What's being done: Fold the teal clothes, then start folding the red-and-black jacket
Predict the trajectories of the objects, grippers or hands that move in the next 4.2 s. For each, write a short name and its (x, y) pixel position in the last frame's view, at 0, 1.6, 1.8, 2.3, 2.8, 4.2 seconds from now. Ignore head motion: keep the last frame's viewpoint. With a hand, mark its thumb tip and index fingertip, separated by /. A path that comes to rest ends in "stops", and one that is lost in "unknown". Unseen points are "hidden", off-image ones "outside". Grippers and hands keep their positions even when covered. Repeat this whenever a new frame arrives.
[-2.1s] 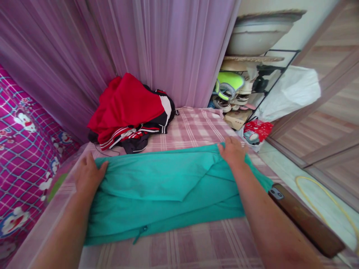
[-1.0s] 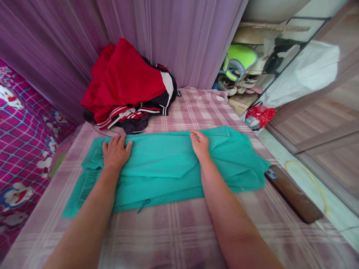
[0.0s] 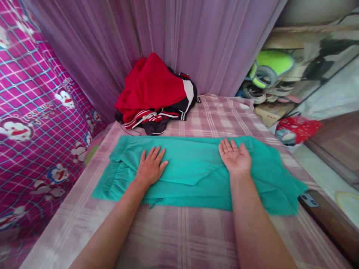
right hand: (241, 143)/(232, 139) (237, 144)/(229, 139) (237, 144)/(229, 138) (235, 143)/(228, 138) (234, 141)/(227, 139) (222, 146)/(226, 140)

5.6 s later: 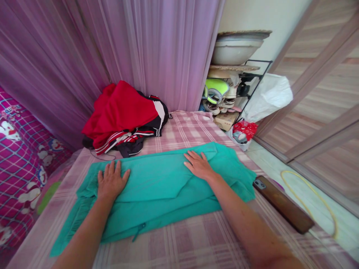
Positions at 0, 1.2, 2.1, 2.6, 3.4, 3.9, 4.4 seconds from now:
left hand: (127, 170)/(118, 162) (128, 171)/(119, 162) (129, 174)/(125, 165) (126, 173)/(121, 165) stops
right hand: (189, 158)/(187, 151) (173, 158)/(170, 151) (177, 161)/(173, 160) (178, 161)/(174, 160) (198, 154)/(200, 149) (207, 146)/(208, 145) (210, 146)/(213, 144)

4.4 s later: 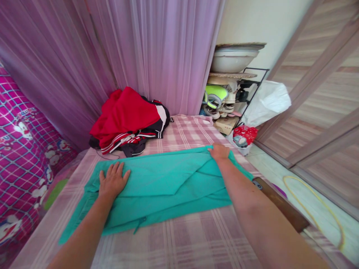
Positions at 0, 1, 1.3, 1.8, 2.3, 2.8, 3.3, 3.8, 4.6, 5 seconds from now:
right hand: (209, 148)/(213, 146) (170, 164)/(170, 157) (163, 164)/(164, 157) (154, 171)/(155, 163) (155, 171)/(156, 164) stops

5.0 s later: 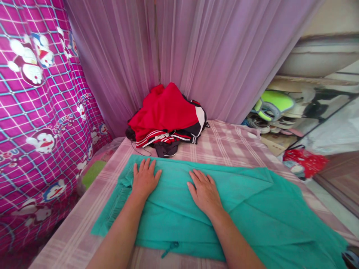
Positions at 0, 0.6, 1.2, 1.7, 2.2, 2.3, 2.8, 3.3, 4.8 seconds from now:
right hand: (190, 182)/(189, 172) (190, 182)/(189, 172) (190, 182)/(189, 173) (190, 182)/(189, 173) (190, 182)/(189, 173) (190, 182)/(189, 173) (190, 182)/(189, 172) (190, 182)/(189, 172) (248, 174)/(248, 168)

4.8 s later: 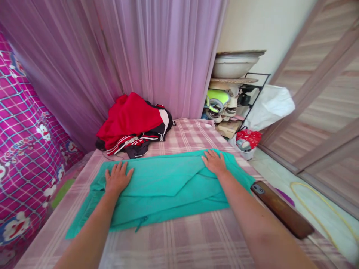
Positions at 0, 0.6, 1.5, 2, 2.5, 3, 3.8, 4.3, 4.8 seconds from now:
left hand: (131, 170)/(126, 163) (132, 169)/(126, 162) (159, 186)/(154, 175) (129, 188)/(122, 179) (125, 191)/(126, 182) (140, 203)/(140, 188) (139, 204)/(139, 189) stops
right hand: (203, 156)/(204, 152) (196, 165)/(196, 156) (184, 179)/(184, 169) (182, 176)/(183, 167) (166, 190)/(166, 179) stops

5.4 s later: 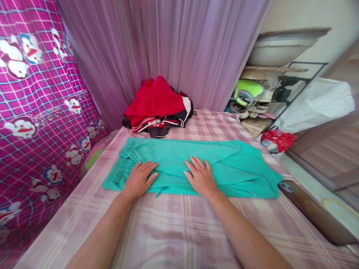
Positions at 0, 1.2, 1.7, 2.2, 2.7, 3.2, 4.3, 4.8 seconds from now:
teal garment: (191, 167) (191, 167) (191, 167) (193, 168) (194, 168) (194, 169) (209, 167) (210, 166)
left hand: (157, 174)/(159, 164) (155, 171)/(157, 163) (118, 159)/(114, 158) (125, 152)/(118, 161) (129, 153)/(119, 159) (132, 150)/(126, 154) (187, 156)/(186, 150) (189, 159)/(192, 157)
right hand: (186, 171)/(185, 162) (186, 171)/(184, 163) (186, 171)/(184, 162) (186, 171)/(185, 162) (186, 171)/(184, 162) (189, 170)/(186, 162) (201, 163)/(199, 156) (201, 163)/(200, 156)

